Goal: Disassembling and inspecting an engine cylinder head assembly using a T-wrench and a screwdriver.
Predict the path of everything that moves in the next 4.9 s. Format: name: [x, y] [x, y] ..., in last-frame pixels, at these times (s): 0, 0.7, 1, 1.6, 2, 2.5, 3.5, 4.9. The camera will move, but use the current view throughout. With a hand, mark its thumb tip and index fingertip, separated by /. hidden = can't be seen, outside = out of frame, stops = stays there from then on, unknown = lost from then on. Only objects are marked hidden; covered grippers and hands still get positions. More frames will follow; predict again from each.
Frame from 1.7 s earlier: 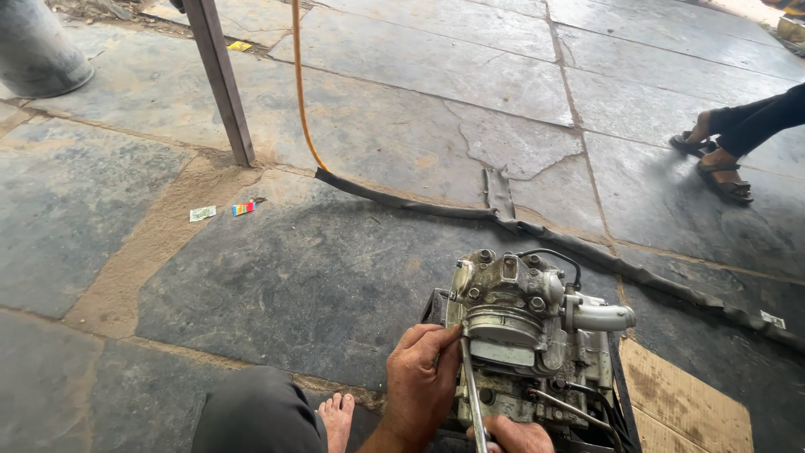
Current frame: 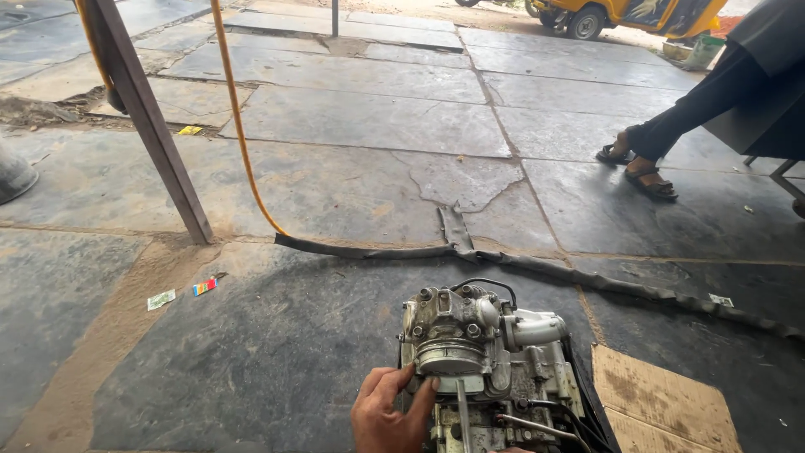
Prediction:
steel T-handle socket wrench: hidden hidden [434, 419] [451, 424] [459, 422] [452, 423] [450, 439] [451, 448]
left hand: [427, 381]/[413, 366] [426, 375]/[414, 369] [425, 377]/[414, 369] [430, 379]/[418, 371] [428, 379]/[416, 372] [429, 378]/[417, 354] [434, 380]/[428, 362] [437, 379]/[428, 355]

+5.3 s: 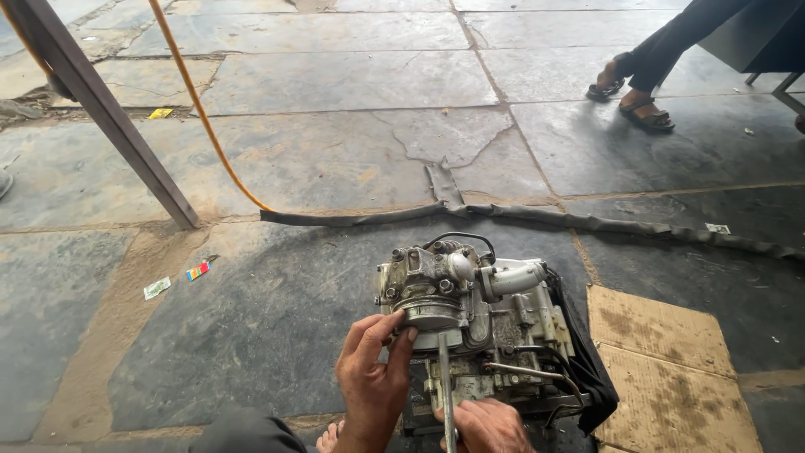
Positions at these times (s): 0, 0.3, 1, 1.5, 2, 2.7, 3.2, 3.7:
steel T-handle socket wrench: [447, 394] [441, 389] [423, 390] [431, 401] [437, 396] [672, 391] outside outside
left hand: [412, 332]/[401, 314] [412, 334]/[402, 315] [410, 330]/[404, 313] [409, 331]/[402, 313] [409, 332]/[403, 313] [404, 332]/[391, 315] [393, 328]/[375, 314] [347, 415]/[346, 431]
right hand: [441, 430]/[445, 402] [437, 423]/[442, 400] [424, 424]/[432, 410] [439, 430]/[449, 420] [438, 428]/[452, 412] [774, 391]/[715, 358] outside outside

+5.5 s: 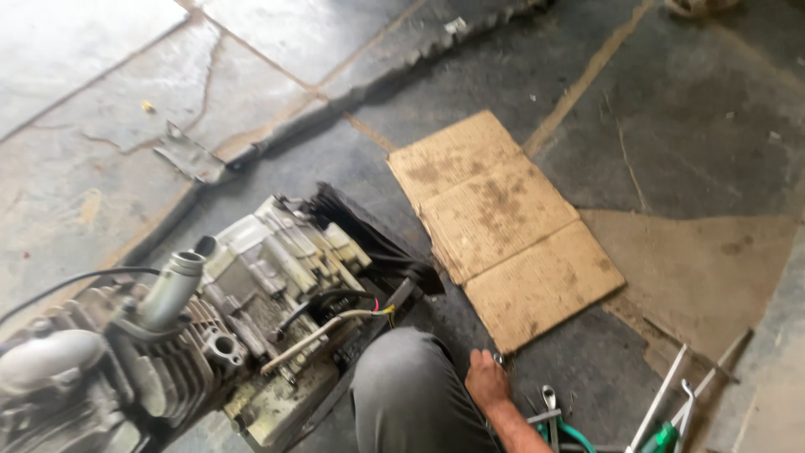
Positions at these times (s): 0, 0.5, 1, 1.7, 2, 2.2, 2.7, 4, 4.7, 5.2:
small dark bolt: hidden hidden hidden hidden hidden hidden outside [123, 451] outside outside
small dark bolt: hidden hidden hidden [209, 442] outside outside outside [168, 395] [151, 400] [140, 402]

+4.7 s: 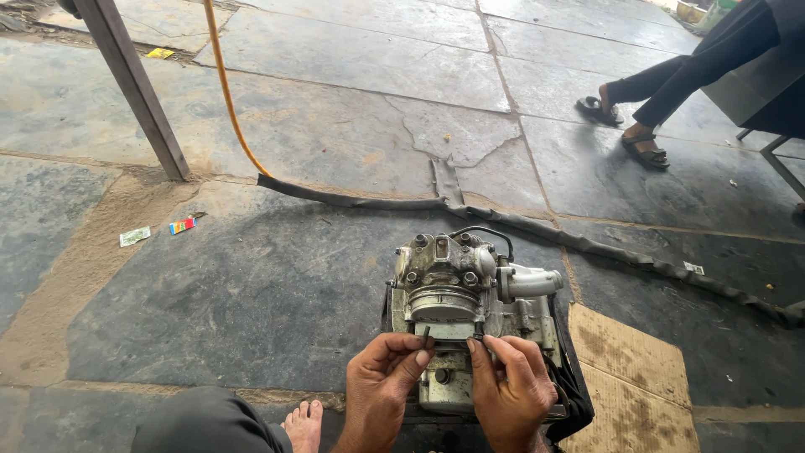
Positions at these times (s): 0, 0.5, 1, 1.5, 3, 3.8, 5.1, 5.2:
small dark bolt: [425, 335] [425, 336] [424, 336] [424, 338] [419, 337] [413, 338] [399, 329] [401, 331]
left hand: [423, 353]/[423, 343] [423, 354]/[423, 344] [422, 353]/[422, 344] [422, 354]/[423, 344] [416, 352]/[417, 344] [412, 352]/[411, 342] [403, 337]/[397, 327] [405, 338]/[398, 333]
right hand: [471, 343]/[487, 338] [480, 334]/[483, 351] [465, 338]/[485, 337] [468, 323]/[481, 346] [469, 327]/[480, 343] [464, 329]/[487, 340] [471, 333]/[492, 342] [473, 334]/[493, 343]

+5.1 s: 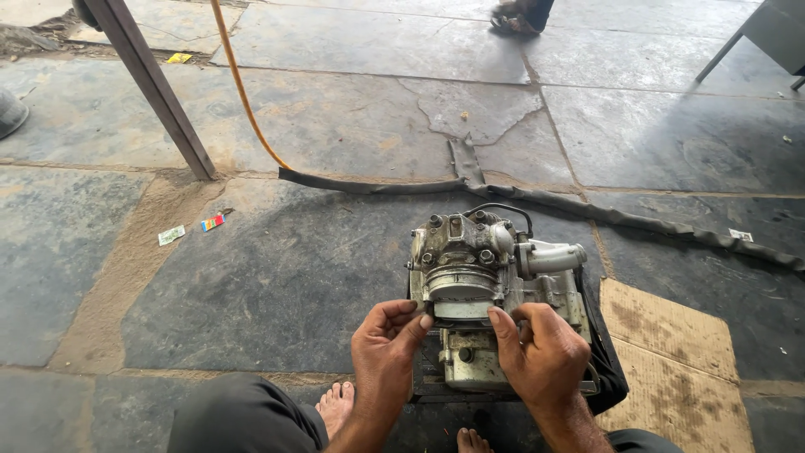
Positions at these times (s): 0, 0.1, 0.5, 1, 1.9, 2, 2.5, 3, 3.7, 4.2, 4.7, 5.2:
left hand: [426, 318]/[420, 309] [429, 319]/[422, 314] [430, 315]/[428, 313] [433, 316]/[424, 310] [432, 313]/[430, 326] [433, 313]/[430, 327] [439, 313]/[429, 317] [427, 312]/[430, 322] [436, 311]/[420, 319] [429, 303]/[428, 322] [433, 302]/[426, 323] [439, 308]/[426, 319]
right hand: [494, 311]/[516, 319] [496, 312]/[517, 320] [517, 313]/[527, 325] [531, 309]/[539, 323] [530, 314]/[539, 327] [531, 314]/[538, 327] [530, 317]/[538, 329] [524, 321]/[534, 334] [505, 336]/[519, 346] [502, 335]/[517, 340] [500, 336]/[513, 339] [508, 336]/[522, 346]

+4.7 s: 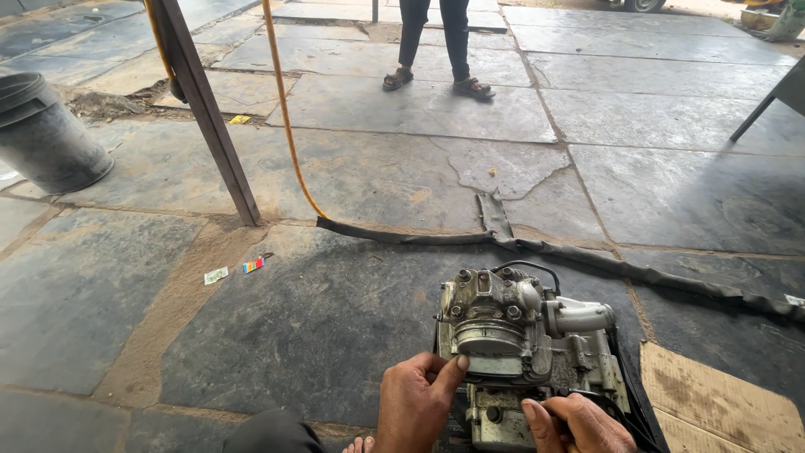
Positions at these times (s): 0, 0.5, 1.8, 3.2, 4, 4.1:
right hand: [531, 400]/[545, 405] [538, 401]/[553, 413] [558, 388]/[567, 402] [665, 445]/outside outside outside

